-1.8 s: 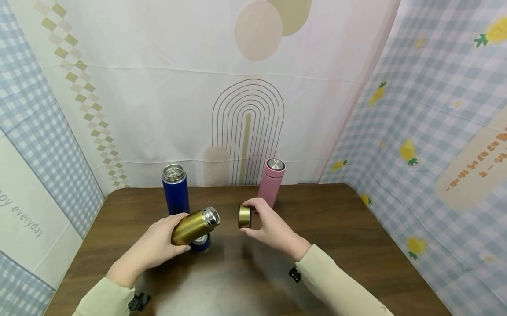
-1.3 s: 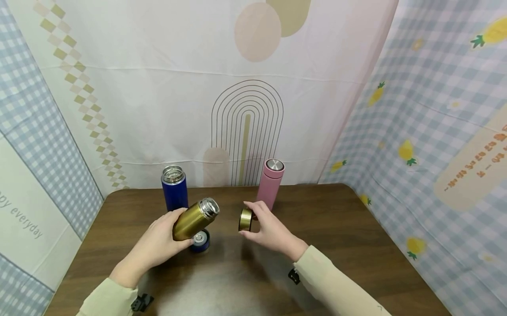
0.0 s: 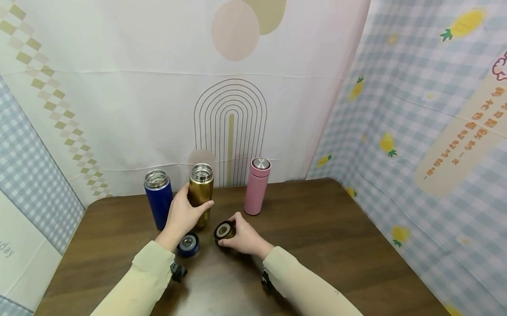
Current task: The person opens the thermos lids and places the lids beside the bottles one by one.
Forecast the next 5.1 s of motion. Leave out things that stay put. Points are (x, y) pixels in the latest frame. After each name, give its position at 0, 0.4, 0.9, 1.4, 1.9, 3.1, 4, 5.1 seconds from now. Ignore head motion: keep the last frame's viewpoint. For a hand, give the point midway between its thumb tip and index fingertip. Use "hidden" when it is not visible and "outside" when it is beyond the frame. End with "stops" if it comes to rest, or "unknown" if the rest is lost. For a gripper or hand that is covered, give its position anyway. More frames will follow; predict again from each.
gold thermos lid: (226, 232) (220, 234) (219, 235) (219, 235) (221, 242) stops
pink thermos bottle: (256, 192) (256, 192) (256, 192) (256, 192) (256, 192) (256, 192) (256, 200) (212, 234)
pink thermos lid: (261, 167) (261, 167) (261, 167) (261, 167) (261, 167) (261, 167) (260, 177) (235, 203)
left hand: (204, 191) (203, 195) (200, 190) (197, 198) (201, 211) (248, 194) (255, 197) (224, 227)
right hand: (226, 231) (220, 234) (220, 236) (220, 233) (234, 227) (271, 168) (260, 178) (233, 205)

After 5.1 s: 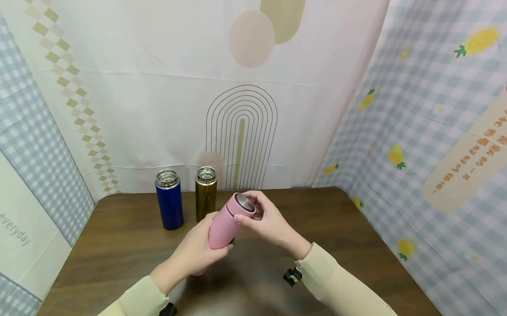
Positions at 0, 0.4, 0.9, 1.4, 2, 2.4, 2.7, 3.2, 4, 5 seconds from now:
pink thermos bottle: (218, 235) (201, 240) (199, 240) (198, 240) (195, 241) (194, 244) (194, 247) (198, 245) (206, 256) (196, 251)
pink thermos lid: (242, 206) (237, 217) (238, 219) (238, 222) (236, 222) (237, 225) (235, 228) (239, 225) (240, 228) (235, 230)
left hand: (230, 229) (217, 233) (215, 234) (214, 235) (211, 237) (210, 240) (211, 245) (214, 239) (221, 253) (213, 246)
right hand: (240, 208) (235, 214) (234, 218) (235, 221) (233, 224) (232, 227) (233, 230) (233, 223) (234, 229) (232, 223)

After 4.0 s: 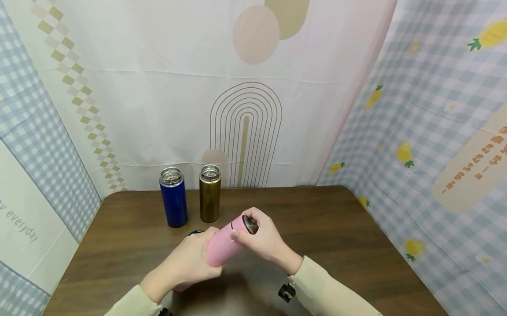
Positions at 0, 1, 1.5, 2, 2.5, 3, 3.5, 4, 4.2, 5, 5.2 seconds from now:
pink thermos bottle: (210, 255) (200, 249) (198, 248) (197, 250) (196, 249) stops
pink thermos lid: (244, 226) (238, 229) (242, 235) stops
left hand: (225, 252) (217, 244) (218, 244) (216, 247) (215, 244) stops
right hand: (238, 228) (236, 222) (239, 231) (237, 235) (235, 238) (236, 226) (239, 224) (238, 228) (239, 229) (236, 235) (236, 231)

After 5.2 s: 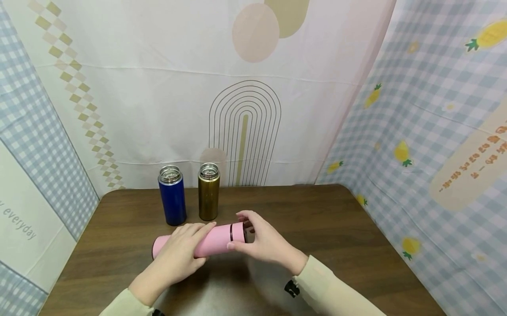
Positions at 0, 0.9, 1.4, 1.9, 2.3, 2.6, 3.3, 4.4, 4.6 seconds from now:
pink thermos bottle: (193, 243) (191, 241) (191, 241) (190, 241) (190, 244) (189, 249) (183, 240) (213, 217) (220, 212)
pink thermos lid: (238, 234) (236, 234) (239, 237) (235, 236) (235, 236) (234, 238) (257, 224) (262, 230) (262, 231)
left hand: (214, 239) (210, 237) (211, 237) (209, 237) (210, 241) (210, 244) (197, 235) (224, 211) (230, 205)
right hand: (235, 229) (235, 233) (235, 236) (233, 237) (234, 237) (235, 237) (255, 223) (260, 230) (261, 231)

